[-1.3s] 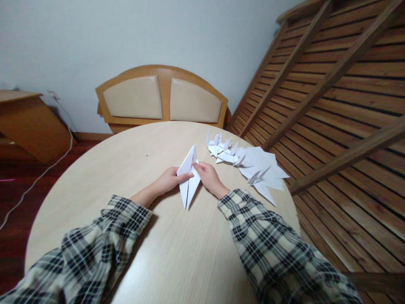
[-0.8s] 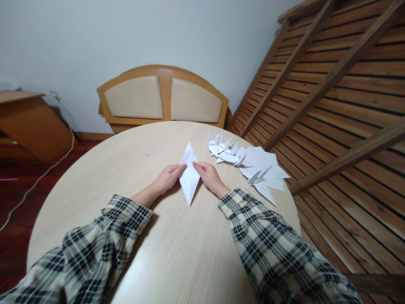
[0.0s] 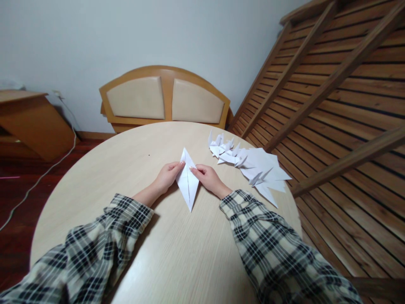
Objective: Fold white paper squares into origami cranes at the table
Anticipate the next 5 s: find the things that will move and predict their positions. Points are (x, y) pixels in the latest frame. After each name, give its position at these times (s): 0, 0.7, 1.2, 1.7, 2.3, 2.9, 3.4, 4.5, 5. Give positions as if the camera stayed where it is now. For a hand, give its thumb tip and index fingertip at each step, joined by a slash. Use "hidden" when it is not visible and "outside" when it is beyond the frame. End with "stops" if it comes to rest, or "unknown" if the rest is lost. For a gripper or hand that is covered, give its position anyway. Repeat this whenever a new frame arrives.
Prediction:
diamond-shaped folded white paper: (188, 179) (187, 186) (187, 189) (189, 189) (190, 173) (189, 168) (188, 167) (187, 181) (188, 182)
left hand: (186, 164)/(187, 171) (184, 160)/(187, 165) (182, 160)/(182, 163) (178, 157)/(177, 158) (189, 169)/(187, 175) (185, 165)/(185, 171) (186, 164)/(184, 167) (188, 182)/(191, 171) (190, 184)/(194, 171)
right hand: (190, 169)/(194, 178) (187, 177)/(193, 184) (187, 179)/(193, 186) (187, 178)/(195, 185) (194, 165)/(196, 172) (191, 170)/(192, 171) (195, 165)/(196, 175) (205, 179)/(198, 176) (201, 187)/(196, 184)

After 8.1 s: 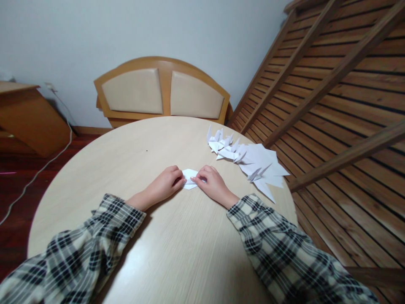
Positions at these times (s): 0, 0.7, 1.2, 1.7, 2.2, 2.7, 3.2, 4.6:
left hand: (186, 180)/(182, 184) (187, 179)/(183, 183) (185, 178)/(179, 182) (185, 179)/(179, 182) (183, 180)/(182, 179) (181, 180)/(185, 179) (181, 181)/(190, 182) (184, 181)/(191, 179)
right hand: (192, 178)/(197, 182) (192, 177)/(195, 181) (192, 177)/(195, 179) (193, 178)/(193, 176) (197, 178)/(194, 177) (202, 178)/(195, 177) (202, 186)/(191, 183) (209, 179)/(196, 175)

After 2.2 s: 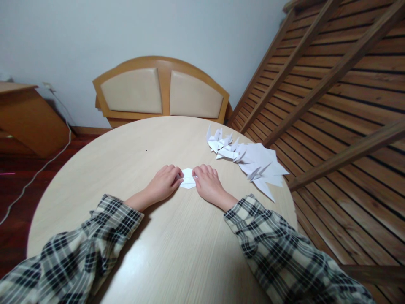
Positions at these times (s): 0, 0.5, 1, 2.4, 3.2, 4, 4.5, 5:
left hand: (182, 179)/(181, 178) (180, 180)/(184, 179) (180, 181)/(189, 181) (183, 181)/(190, 179) (187, 185)/(187, 181) (189, 188)/(191, 183) (187, 186)/(188, 184) (187, 184)/(185, 186)
right hand: (197, 178)/(194, 177) (201, 178)/(195, 176) (201, 186)/(191, 183) (208, 178)/(196, 175) (203, 184)/(191, 181) (194, 190)/(193, 184) (195, 190)/(194, 184) (196, 186)/(195, 184)

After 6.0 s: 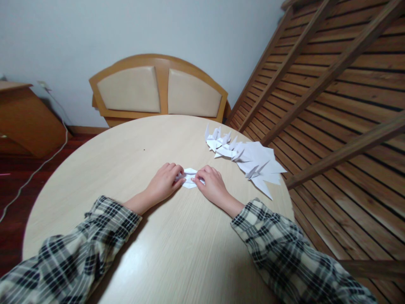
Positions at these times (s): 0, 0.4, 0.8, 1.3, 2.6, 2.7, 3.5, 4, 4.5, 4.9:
right hand: (194, 179)/(196, 180) (192, 181)/(193, 180) (194, 178)/(196, 181) (195, 177)/(196, 180) (192, 178)/(197, 177) (192, 178)/(198, 176) (195, 177)/(199, 176) (201, 183)/(195, 180) (194, 189)/(192, 189) (200, 190)/(192, 184)

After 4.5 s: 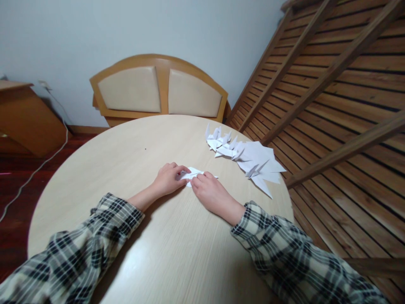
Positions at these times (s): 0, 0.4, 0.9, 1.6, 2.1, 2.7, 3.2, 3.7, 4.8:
diamond-shaped folded white paper: (192, 176) (192, 177) (194, 177) (192, 178) (192, 188) (192, 175) (190, 170) (188, 168) (188, 175)
left hand: (188, 179)/(189, 173) (184, 178)/(190, 173) (181, 178)/(191, 175) (182, 178)/(187, 178) (181, 176)/(182, 175) (174, 171)/(185, 163) (189, 170)/(182, 178) (186, 169)/(180, 178) (185, 168)/(182, 178)
right hand: (195, 188)/(193, 188) (201, 189)/(193, 183) (211, 188)/(201, 186) (194, 169)/(194, 168) (193, 182)/(196, 180) (196, 168)/(202, 168) (195, 165)/(201, 166) (192, 169)/(194, 167) (190, 169)/(192, 171)

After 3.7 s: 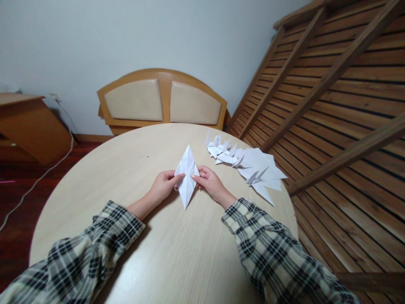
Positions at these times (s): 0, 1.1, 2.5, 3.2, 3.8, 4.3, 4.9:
diamond-shaped folded white paper: (187, 176) (188, 182) (194, 181) (198, 167) (187, 166) (190, 174) (185, 175)
left hand: (186, 176)/(179, 185) (185, 175)/(182, 185) (185, 177)/(187, 171) (185, 183)/(196, 172) (181, 171)/(181, 165) (190, 179)/(187, 173) (185, 179)/(186, 176)
right hand: (191, 176)/(194, 175) (190, 177)/(192, 179) (199, 169)/(202, 177) (202, 165)/(202, 173) (199, 167)/(198, 169) (195, 172)/(196, 176) (206, 166)/(205, 167)

